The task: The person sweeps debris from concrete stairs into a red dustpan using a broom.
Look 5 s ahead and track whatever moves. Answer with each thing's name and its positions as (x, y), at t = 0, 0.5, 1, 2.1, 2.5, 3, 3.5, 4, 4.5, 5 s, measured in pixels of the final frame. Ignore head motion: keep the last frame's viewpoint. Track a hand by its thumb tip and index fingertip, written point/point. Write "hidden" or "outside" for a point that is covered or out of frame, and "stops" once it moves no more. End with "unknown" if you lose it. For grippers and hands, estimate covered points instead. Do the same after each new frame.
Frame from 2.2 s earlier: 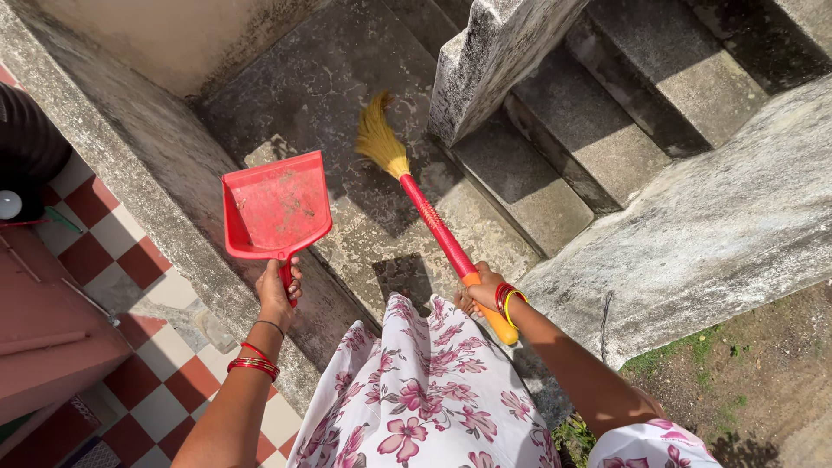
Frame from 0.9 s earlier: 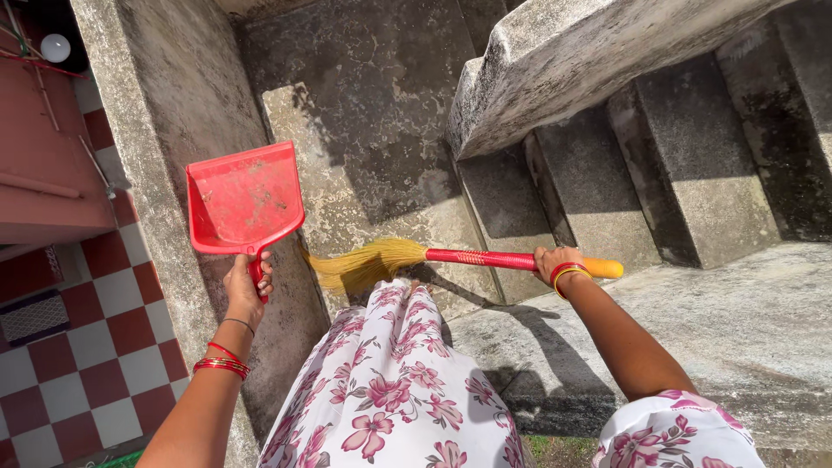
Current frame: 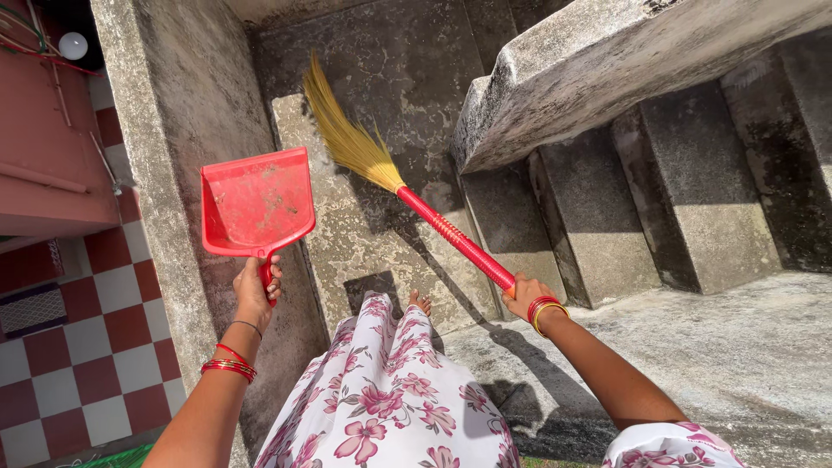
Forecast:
red plastic dustpan: (257, 208) (256, 199) (231, 171) (198, 114) (201, 103) (211, 73) (235, 47) (248, 34) (254, 13) (253, 12)
red-handled grass broom: (422, 211) (401, 228) (374, 166) (340, 122) (286, 140) (368, 86) (343, 70) (411, 62) (368, 56) (389, 44)
left hand: (261, 258)/(276, 259) (258, 250)/(273, 252) (231, 222)/(245, 224) (188, 160)/(203, 167) (191, 150)/(206, 156) (201, 118)/(216, 126) (223, 91)/(236, 100) (230, 75)/(242, 84) (228, 52)/(240, 63) (224, 51)/(235, 62)
right hand: (503, 295)/(518, 284) (455, 276)/(470, 269) (421, 265)/(441, 247) (363, 200)/(389, 206) (324, 186)/(347, 187) (382, 142)/(403, 160) (376, 141)/(397, 152) (412, 118)/(431, 138) (371, 121)/(393, 139) (370, 120)/(384, 143)

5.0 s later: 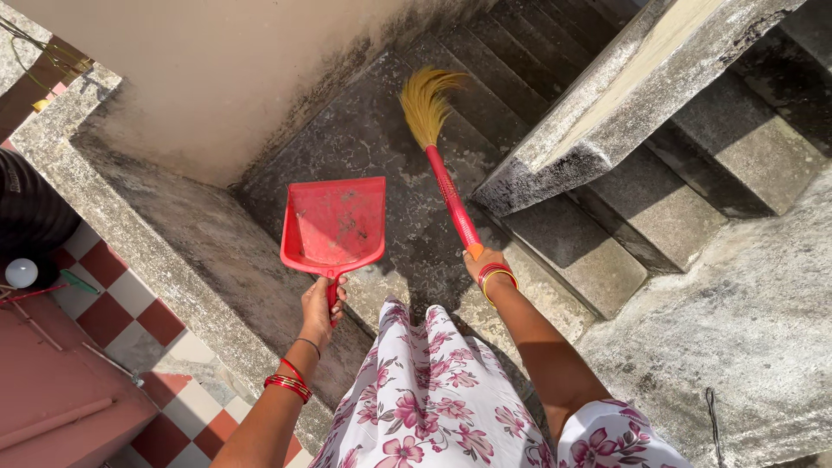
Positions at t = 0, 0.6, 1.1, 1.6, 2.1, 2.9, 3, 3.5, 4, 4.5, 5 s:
red plastic dustpan: (334, 229) (362, 255) (377, 274) (387, 268) (360, 221) (297, 160) (290, 154) (287, 108) (300, 43) outside outside
red-handled grass broom: (442, 175) (456, 256) (472, 236) (500, 248) (438, 191) (413, 121) (401, 119) (402, 89) (386, 63) (356, 56) (352, 2)
left hand: (330, 278)/(342, 281) (357, 305)/(370, 306) (374, 324)/(387, 325) (383, 321)/(395, 323) (356, 270)/(368, 272) (282, 210)/(296, 213) (276, 202)/(292, 206) (272, 157)/(286, 162) (283, 91)/(296, 99) (273, 33)/(286, 45) (251, 3)/(261, 19)
right hand: (464, 252)/(482, 261) (512, 324)/(529, 319) (533, 326)/(550, 320) (542, 325)/(563, 324) (480, 275)/(498, 276) (423, 197)/(435, 215) (413, 188)/(424, 209) (397, 148)/(400, 167) (374, 107)/(379, 110) (341, 91)/(344, 93) (319, 17)/(321, 33)

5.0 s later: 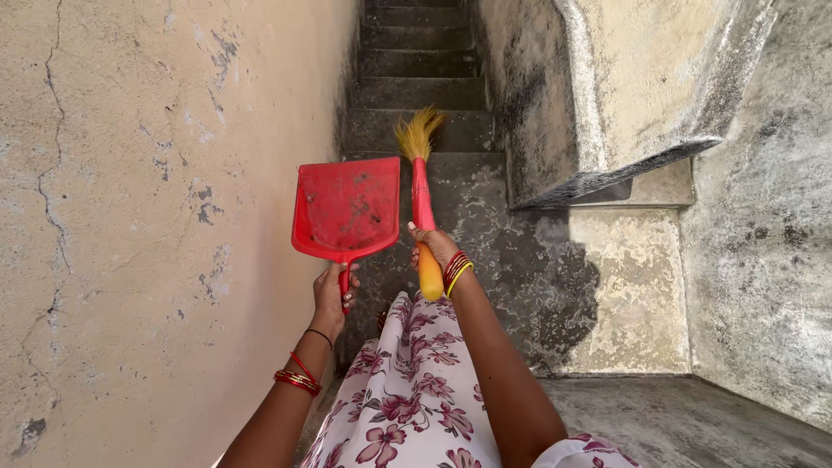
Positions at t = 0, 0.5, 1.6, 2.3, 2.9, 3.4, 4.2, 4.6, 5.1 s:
red plastic dustpan: (346, 212) (355, 203) (336, 210) (352, 192) (330, 195) (342, 187) (362, 145) (344, 106) (321, 56)
red-handled grass broom: (421, 192) (484, 239) (444, 232) (481, 237) (427, 187) (472, 206) (481, 163) (466, 92) (447, 86)
left hand: (343, 265)/(354, 267) (344, 255)/(357, 258) (327, 263)/(340, 266) (341, 246)/(354, 249) (324, 244)/(339, 246) (346, 237)/(358, 238) (365, 193)/(377, 196) (346, 151)/(357, 157) (312, 99)/(334, 108)
right hand: (408, 228)/(414, 236) (442, 282)/(456, 284) (419, 284)/(430, 276) (443, 283)/(449, 286) (417, 252)/(423, 245) (436, 252)/(442, 248) (464, 204)/(466, 204) (492, 174)/(494, 145) (528, 128)/(510, 105)

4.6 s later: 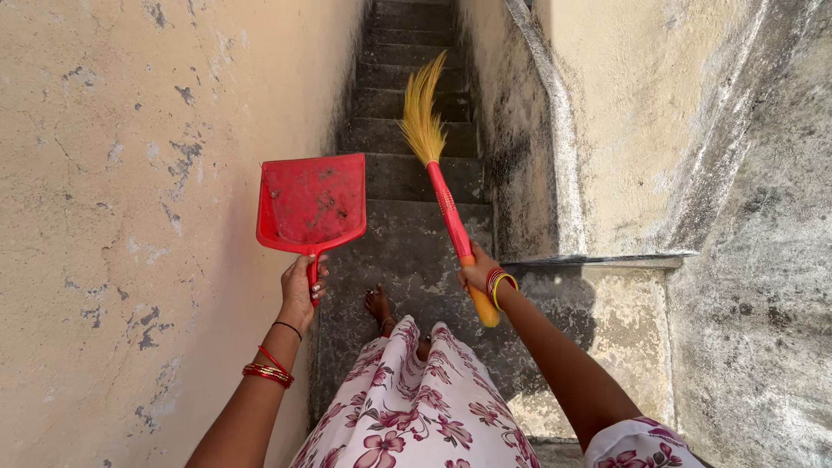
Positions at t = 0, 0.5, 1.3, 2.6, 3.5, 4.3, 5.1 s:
red plastic dustpan: (312, 207) (293, 152) (305, 116) (317, 97) (326, 96) (327, 94) (328, 87)
red-handled grass broom: (441, 189) (423, 176) (442, 164) (454, 133) (479, 140) (469, 145) (484, 143)
left hand: (311, 254)/(324, 257) (280, 196)/(303, 203) (297, 162)/(319, 168) (319, 141)/(342, 149) (328, 140)/(349, 147) (329, 137)/(350, 145) (323, 130)/(343, 140)
right hand: (464, 276)/(469, 240) (503, 228)/(487, 199) (489, 183)/(494, 165) (535, 153)/(545, 144) (543, 137)/(551, 129) (531, 148)/(544, 138) (547, 144)/(561, 136)

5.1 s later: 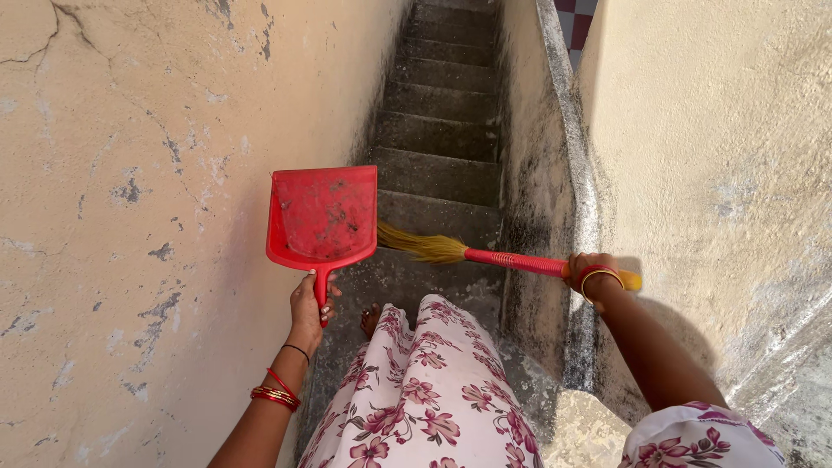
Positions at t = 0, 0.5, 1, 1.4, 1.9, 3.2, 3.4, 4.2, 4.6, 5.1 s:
red plastic dustpan: (322, 220) (327, 211) (332, 209) (333, 210) (330, 212) (312, 208) (307, 207) (299, 198) (322, 187) (312, 190)
red-handled grass broom: (494, 257) (512, 253) (510, 256) (503, 273) (511, 261) (424, 216) (406, 228) (423, 242) (435, 237) (434, 224)
left hand: (311, 270)/(333, 277) (309, 262)/(331, 271) (311, 257)/(330, 268) (311, 257)/(330, 269) (307, 259)/(327, 271) (288, 254)/(310, 267) (285, 254)/(305, 266) (278, 245)/(300, 257) (304, 235)/(325, 247) (293, 240)/(315, 250)
right hand: (562, 276)/(580, 266) (590, 300)/(609, 295) (570, 290)/(584, 296) (576, 316)/(598, 308) (564, 328)/(587, 330) (382, 247)/(390, 253) (349, 227)/(356, 234) (431, 237)/(425, 245) (450, 243)/(435, 244) (415, 226)/(421, 233)

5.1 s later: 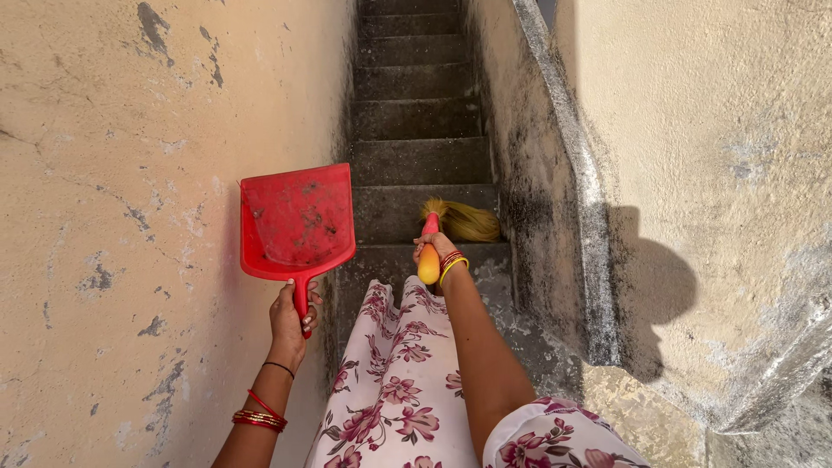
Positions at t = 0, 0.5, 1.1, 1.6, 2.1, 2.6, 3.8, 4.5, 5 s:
red plastic dustpan: (298, 224) (300, 221) (300, 223) (327, 189) (324, 183) (300, 153) (292, 132) (301, 141) (298, 141)
red-handled grass broom: (432, 227) (422, 198) (432, 232) (440, 165) (482, 171) (462, 176) (451, 114) (452, 139) (448, 128)
left hand: (289, 280)/(314, 285) (292, 278)/(316, 283) (293, 278)/(317, 282) (320, 243)/(343, 251) (323, 238)/(347, 243) (296, 206)/(323, 213) (294, 184)/(320, 189) (309, 191)/(335, 194) (309, 192)/(334, 194)
right hand: (413, 234)/(421, 239) (373, 248)/(392, 236) (413, 254)/(417, 254) (426, 220)/(433, 210) (464, 193)/(470, 193) (461, 185)/(457, 190) (479, 175)/(484, 169) (529, 139)/(522, 118) (519, 151)/(534, 143)

